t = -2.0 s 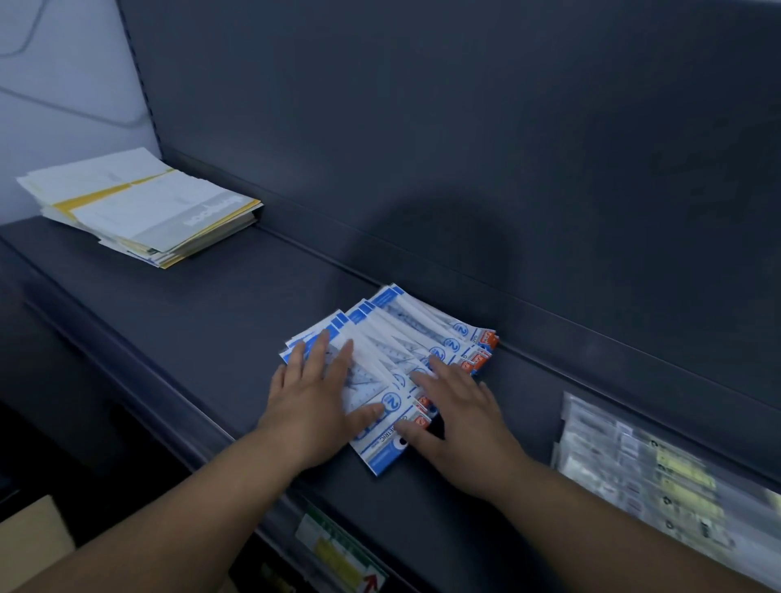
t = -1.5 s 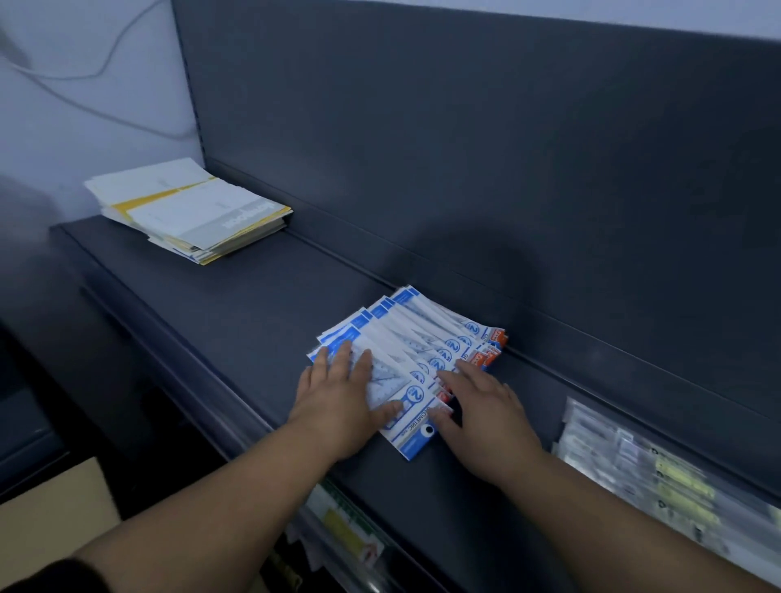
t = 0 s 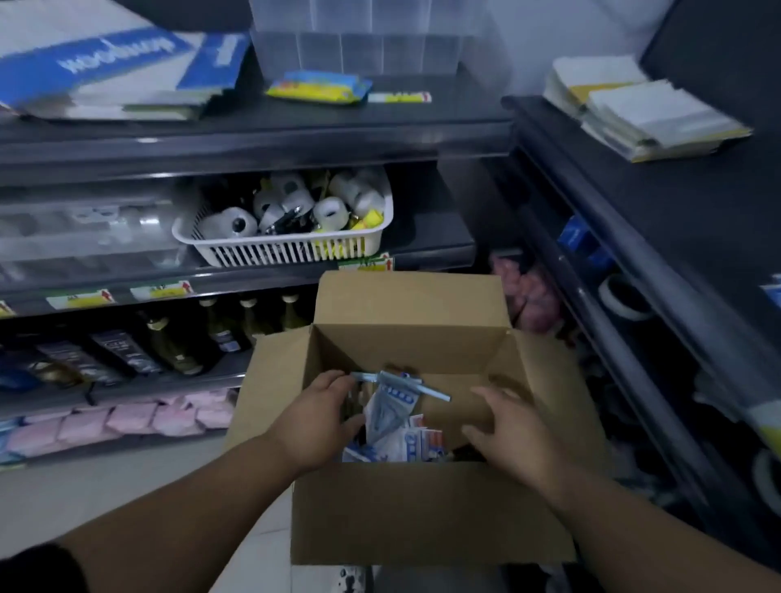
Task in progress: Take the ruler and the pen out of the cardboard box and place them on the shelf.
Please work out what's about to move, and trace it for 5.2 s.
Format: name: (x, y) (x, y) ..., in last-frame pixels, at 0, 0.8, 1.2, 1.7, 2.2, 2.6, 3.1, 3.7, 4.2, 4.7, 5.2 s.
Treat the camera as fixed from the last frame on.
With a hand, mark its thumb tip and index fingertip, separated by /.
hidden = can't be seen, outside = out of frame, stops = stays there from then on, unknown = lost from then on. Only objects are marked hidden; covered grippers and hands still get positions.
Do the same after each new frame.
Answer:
blue-and-white ruler pack: (390, 407) (390, 407) (396, 432) (442, 400) (450, 385) (480, 364) (586, 373) outside outside outside outside
small bunch of ruler packs: (409, 446) (409, 446) (409, 446) (395, 453) (396, 445) (419, 419) (510, 365) outside outside outside outside
left hand: (365, 411)/(356, 369) (388, 434)/(374, 385) (391, 424)/(387, 419) (389, 447)/(390, 420) (398, 436)/(392, 424) (420, 409)/(409, 399) (500, 350)/(522, 335) outside outside outside outside
right hand: (461, 427)/(469, 385) (425, 430)/(418, 410) (417, 413)/(413, 384) (453, 386)/(451, 380) (458, 375)/(457, 370) (498, 365)/(494, 362) (608, 359)/(583, 356) outside outside unknown

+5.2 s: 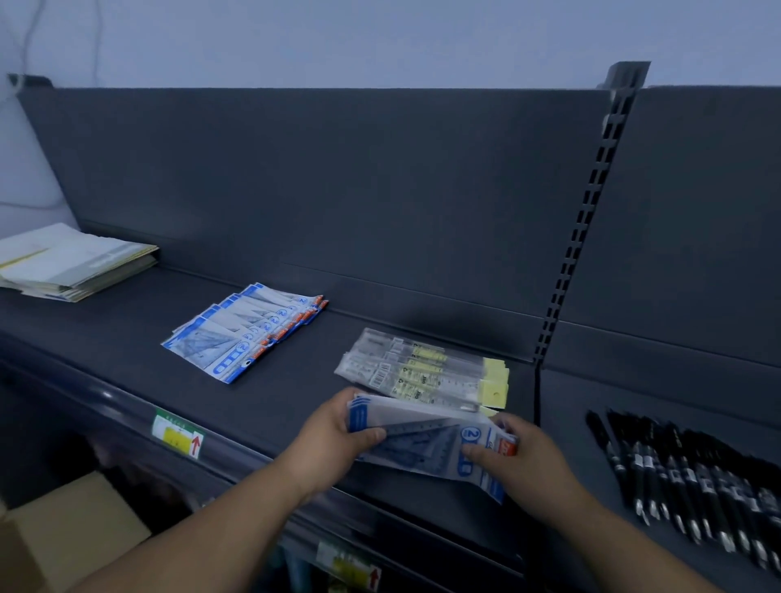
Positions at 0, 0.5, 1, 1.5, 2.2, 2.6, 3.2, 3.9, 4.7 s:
blue-and-white ruler pack: (425, 441) (281, 399) (215, 376) (208, 380) (190, 359) stops
small bunch of ruler packs: (425, 444) (277, 399) (211, 376) (201, 383) (190, 362) stops
left hand: (383, 432)/(379, 414) (227, 374)/(216, 351) (180, 338)/(164, 315) (205, 371)/(196, 333) (111, 542)/(81, 492) outside outside outside outside
right hand: (458, 445)/(471, 441) (289, 401)/(293, 393) (202, 370)/(238, 339) (195, 380)/(215, 338) (178, 476)/(169, 428) outside/(142, 570) outside outside outside

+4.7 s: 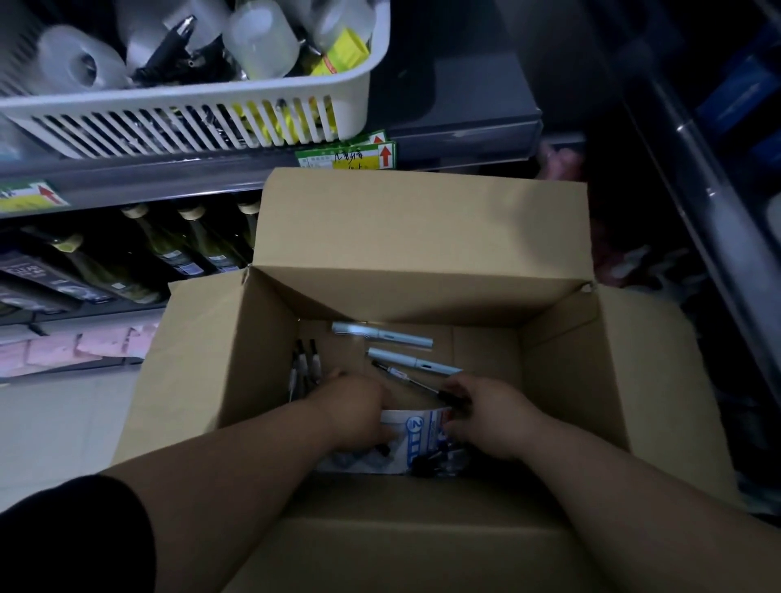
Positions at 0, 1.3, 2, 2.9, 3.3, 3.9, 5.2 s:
stack of blue-and-white ruler packs: (390, 440) outside outside outside outside outside outside
left hand: (402, 425)/(381, 421) outside outside outside outside outside (330, 505)/(296, 397)

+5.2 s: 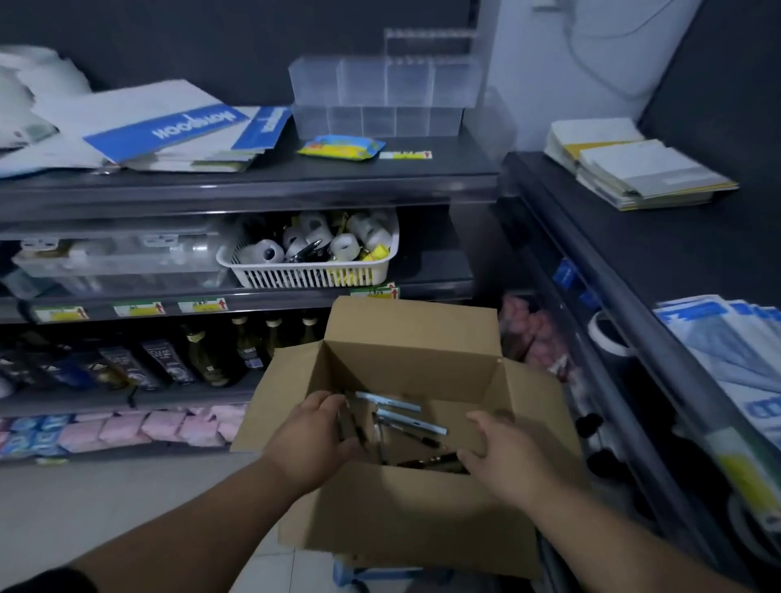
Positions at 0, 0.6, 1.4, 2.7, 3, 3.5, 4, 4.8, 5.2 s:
bunch of black gel pens: (351, 422) (343, 407) (342, 411) (361, 432) (387, 400) (589, 395) hidden hidden hidden
pair of light blue pens: (400, 412) (394, 401) (398, 415) (417, 418) (447, 397) (753, 463) hidden hidden hidden
black click pen: (411, 433) (411, 433) hidden (440, 450) (460, 437) (688, 518) hidden hidden hidden
left hand: (360, 435)/(347, 390) (366, 426)/(350, 409) (359, 436)/(340, 415) (370, 412)/(364, 421) (396, 384)/(404, 393) (622, 374)/(625, 401) unknown
right hand: (457, 448)/(465, 409) (419, 442)/(420, 405) (418, 431)/(410, 418) (422, 433)/(420, 434) (439, 418)/(438, 415) (655, 414)/(667, 456) unknown

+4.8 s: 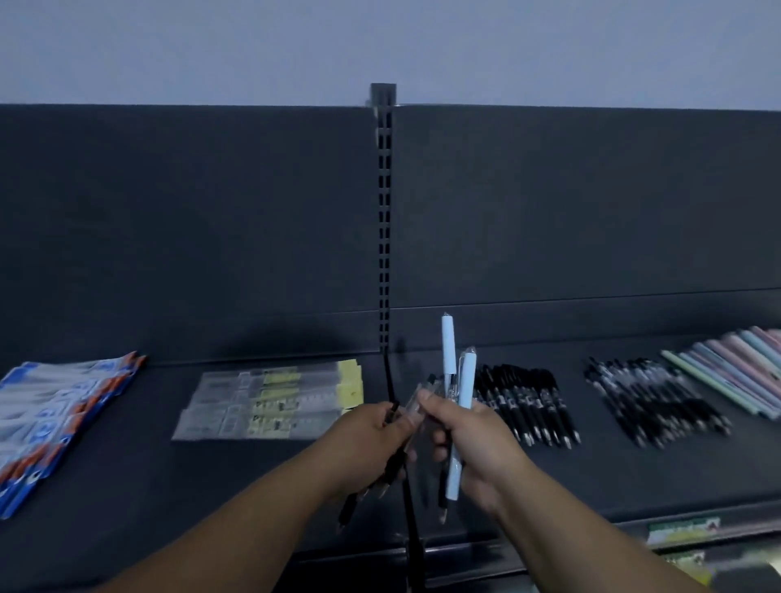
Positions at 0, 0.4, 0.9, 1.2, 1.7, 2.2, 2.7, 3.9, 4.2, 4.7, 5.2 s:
bunch of black gel pens: (388, 446) (492, 440) (747, 452) (718, 419) (658, 385) (671, 379) (748, 362) (721, 389) stops
pair of light blue pens: (458, 403) (560, 416) outside outside (707, 356) (721, 351) outside (760, 363) (730, 397) (763, 411) outside
black click pen: (447, 459) (534, 467) outside outside (744, 409) (756, 411) outside outside (630, 385) (612, 395) (611, 391)
left hand: (419, 400)/(420, 434) (463, 358)/(475, 382) (742, 433)/(723, 434) (715, 397)/(693, 402) (643, 370)/(629, 375) (635, 338)/(652, 355) (739, 369)/(748, 372) outside (632, 391)/(604, 387) (608, 410)/(586, 394) (734, 352)/(733, 357)
right hand: (416, 395)/(421, 406) (513, 398)/(516, 409) (747, 410)/(753, 422) (746, 390)/(756, 410) (670, 360)/(690, 372) (680, 352)/(686, 366) (754, 395)/(746, 399) (733, 339)/(707, 362) (694, 387)/(690, 393) (727, 399)/(714, 402) (766, 392)/(741, 404)

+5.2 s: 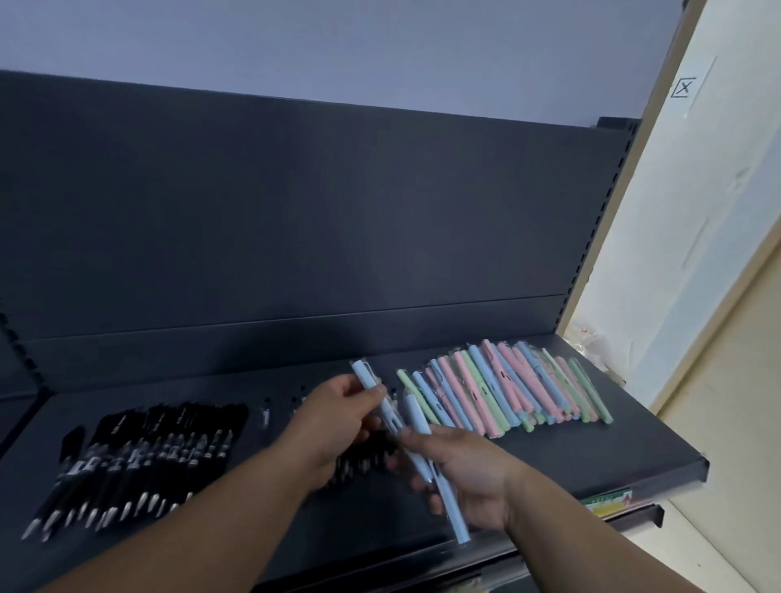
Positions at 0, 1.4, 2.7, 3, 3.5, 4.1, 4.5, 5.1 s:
pair of light blue pens: (415, 440) (464, 392) hidden hidden hidden hidden hidden hidden
left hand: (382, 384)/(387, 388) (406, 478)/(368, 436) unknown
right hand: (394, 431)/(387, 442) (441, 450)/(424, 412) unknown

